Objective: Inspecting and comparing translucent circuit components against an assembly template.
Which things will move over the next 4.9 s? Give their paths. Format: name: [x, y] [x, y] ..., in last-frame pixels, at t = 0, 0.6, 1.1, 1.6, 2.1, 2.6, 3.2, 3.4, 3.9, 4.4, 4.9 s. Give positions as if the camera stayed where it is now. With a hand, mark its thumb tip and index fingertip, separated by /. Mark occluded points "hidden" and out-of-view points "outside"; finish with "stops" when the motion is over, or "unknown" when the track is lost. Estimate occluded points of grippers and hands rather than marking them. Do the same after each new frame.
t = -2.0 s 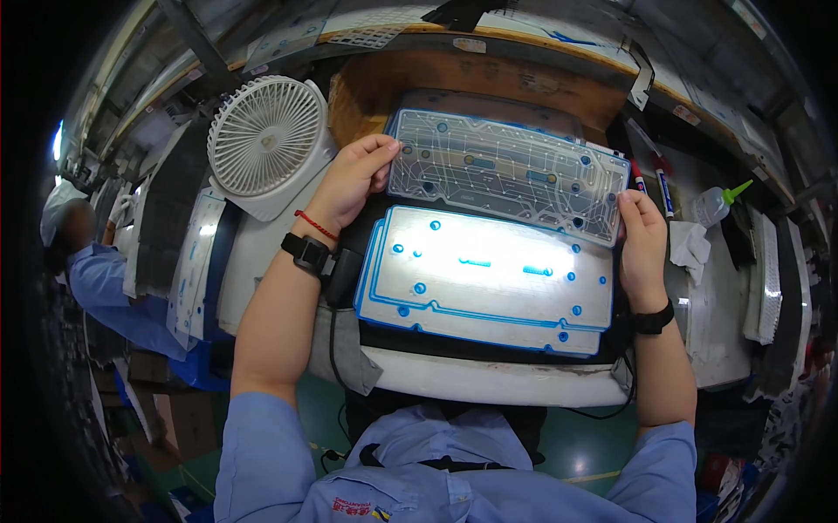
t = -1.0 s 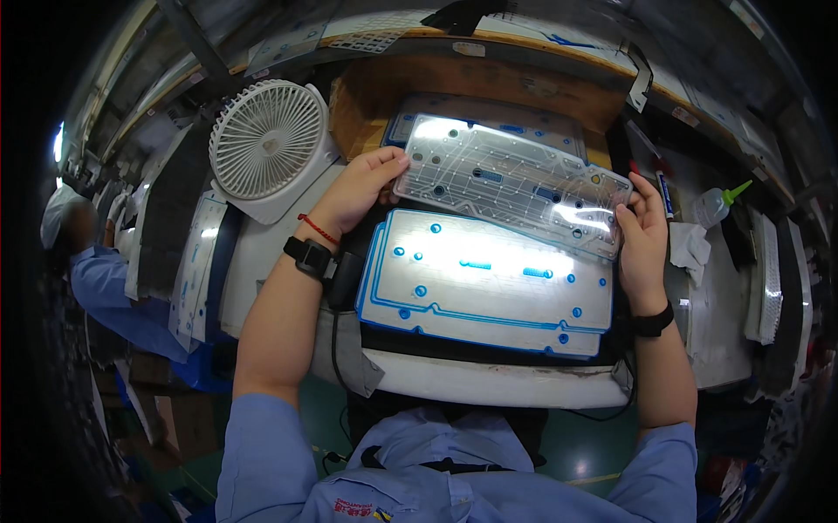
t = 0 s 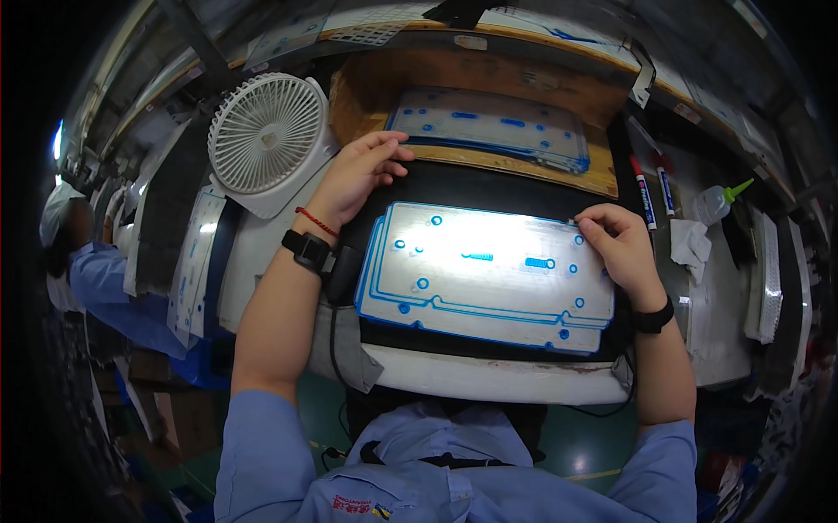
translucent circuit sheet: [495, 261] [497, 241] [508, 205] [502, 152] [503, 185] [508, 177] [491, 125] stops
translucent circuit sheet: hidden hidden hidden [496, 247] [496, 247] [496, 247] [496, 247] [498, 242] [507, 201] [503, 162] [502, 180]
left hand: [391, 142]/[405, 139] [403, 154]/[424, 163] [409, 160]/[424, 162] [393, 138]/[401, 140] [387, 139]/[401, 133] [399, 148]/[412, 152] [383, 136]/[395, 129] [391, 141]/[406, 138] [404, 154]/[414, 161] [389, 140]/[401, 144] [390, 142]/[397, 135]
right hand: [582, 225]/[579, 223] [594, 213]/[591, 210] [607, 200]/[601, 201] [618, 195]/[606, 194] [634, 191]/[621, 182] [624, 195]/[621, 174] [592, 209]/[584, 203] [581, 221]/[579, 222] [608, 197]/[600, 197] [611, 196]/[601, 202] [620, 196]/[612, 185]

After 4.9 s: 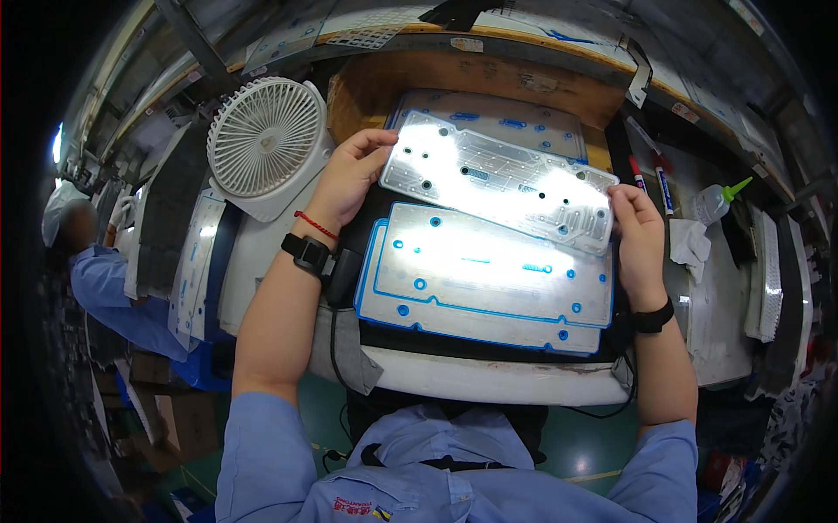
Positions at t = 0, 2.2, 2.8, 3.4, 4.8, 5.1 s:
translucent circuit sheet: [500, 182] [487, 126] [487, 126] [487, 126] hidden hidden
translucent circuit sheet: [494, 264] [498, 251] [500, 173] [502, 187] [491, 122] [491, 122]
translucent circuit sheet: hidden hidden [494, 268] [494, 268] [495, 267] [501, 231]
left hand: [389, 145]/[396, 138] [399, 149]/[419, 146] [394, 149]/[406, 151] [390, 145]/[397, 136] [389, 144]/[402, 140] [398, 151]/[416, 155]
right hand: [618, 196]/[610, 186] [587, 219]/[583, 213] [615, 194]/[602, 196] [633, 193]/[618, 194] [578, 229]/[578, 230] [591, 213]/[589, 213]

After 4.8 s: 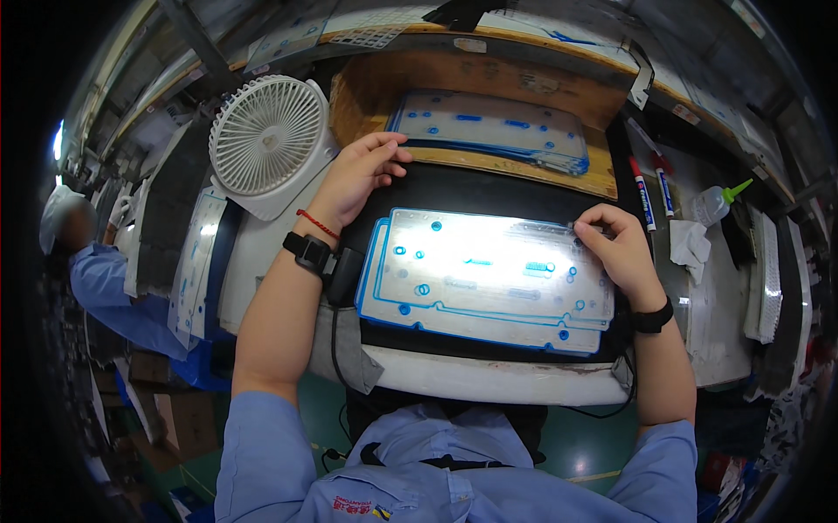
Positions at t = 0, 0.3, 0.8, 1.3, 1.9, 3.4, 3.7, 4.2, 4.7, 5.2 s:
translucent circuit sheet: [496, 267] [502, 232] [504, 171] [507, 159] [504, 180] [510, 172] [495, 126] stops
translucent circuit sheet: hidden hidden [496, 266] [496, 266] [496, 266] [496, 266] [496, 266] [505, 219] [506, 167] [509, 166]
left hand: [390, 144]/[404, 140] [399, 150]/[418, 155] [395, 147]/[407, 148] [393, 145]/[400, 140] [392, 147]/[403, 139] [399, 150]/[408, 157] [385, 136]/[394, 130] [409, 158]/[421, 166] [395, 144]/[405, 148] [393, 144]/[403, 150]
right hand: [579, 229]/[579, 230] [592, 214]/[590, 214] [618, 195]/[605, 197] [626, 196]/[613, 197] [614, 202]/[621, 171] [616, 201]/[621, 176] [599, 209]/[594, 197] [594, 214]/[592, 217] [614, 195]/[603, 202] [617, 196]/[607, 202]

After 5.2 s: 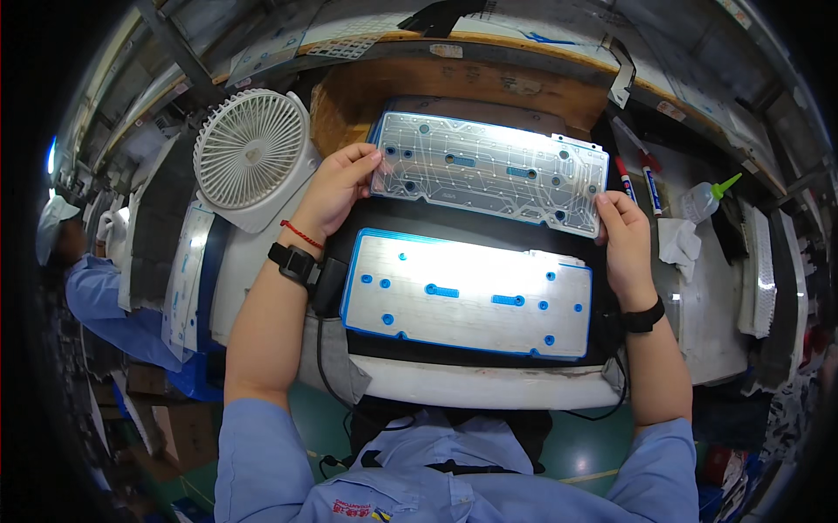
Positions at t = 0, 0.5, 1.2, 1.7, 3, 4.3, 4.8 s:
translucent circuit sheet: [491, 171] [485, 187] [496, 176] [474, 132] stops
translucent circuit sheet: [467, 293] [467, 293] [467, 293] [467, 293] [479, 252] [486, 197] [494, 190]
left hand: [374, 153]/[385, 159] [374, 157]/[382, 147] [387, 159]/[397, 169] [368, 146]/[379, 140] [381, 158]/[406, 167] [369, 144]/[379, 144] [381, 166]/[388, 173]
right hand: [601, 197]/[591, 204] [608, 198]/[599, 186] [606, 206]/[611, 170] [581, 214]/[577, 190] [571, 224]/[566, 215] [614, 192]/[597, 192] [586, 205]/[593, 182]

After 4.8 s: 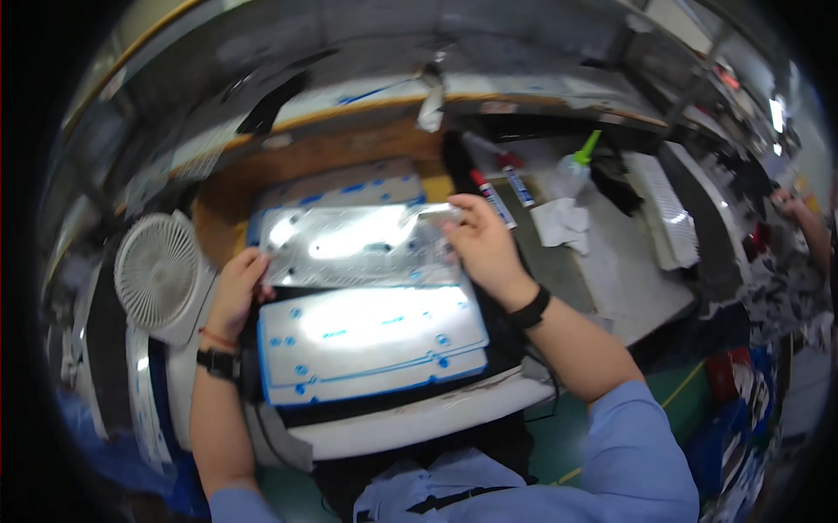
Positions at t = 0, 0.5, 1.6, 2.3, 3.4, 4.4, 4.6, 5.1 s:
translucent circuit sheet: [359, 246] [337, 188] stops
translucent circuit sheet: [367, 332] [367, 332] [361, 267] [353, 248] [360, 235] [344, 229] [340, 225] [318, 235]
left hand: [261, 256]/[269, 260] [241, 243]/[250, 232] [270, 270]/[278, 263] [253, 264]/[260, 262] [261, 251]/[266, 254] [256, 243]/[265, 241] [252, 243]/[260, 243] [255, 243]/[262, 227]
right hand: [446, 228]/[447, 204] [421, 254]/[419, 247] [444, 216]/[440, 215] [433, 223]/[432, 238] [446, 219]/[445, 226] [448, 229]/[449, 240] [455, 219]/[452, 232] [464, 221]/[462, 200]

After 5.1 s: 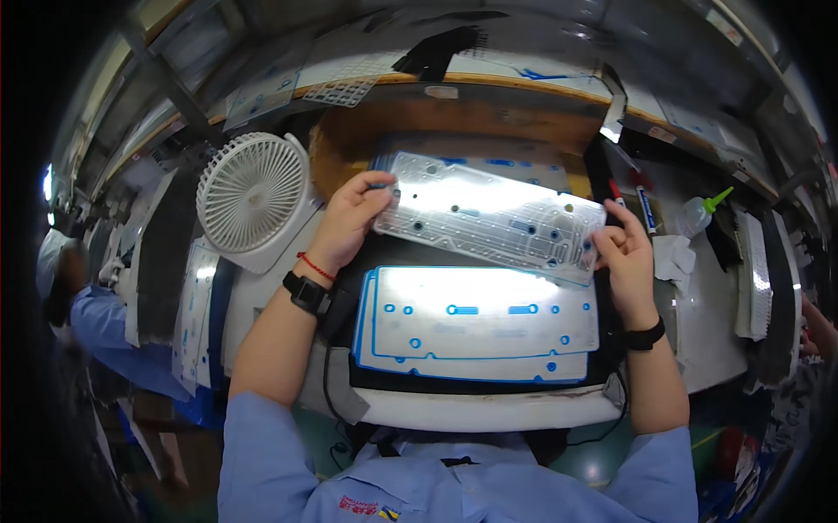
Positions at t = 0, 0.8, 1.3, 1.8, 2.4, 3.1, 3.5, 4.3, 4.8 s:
translucent circuit sheet: [488, 216] [466, 168] [466, 168] [466, 168] [466, 168] [466, 168] [466, 168] hidden hidden
translucent circuit sheet: [484, 312] [484, 312] [489, 306] [492, 300] [490, 251] [499, 200] [496, 216] [473, 169] [473, 169]
left hand: [381, 191]/[390, 177] [369, 173]/[383, 169] [385, 185]/[393, 177] [385, 192]/[400, 185] [390, 195]/[415, 202] [381, 193]/[388, 185] [384, 192]/[395, 183] [379, 181]/[390, 173] [388, 189]/[408, 190]
right hand: [601, 233]/[602, 211] [586, 246]/[581, 226] [567, 274]/[568, 266] [573, 267]/[569, 256] [585, 242]/[581, 238] [612, 229]/[603, 232] [603, 234]/[611, 201] [596, 237]/[599, 209] [576, 258]/[575, 254]

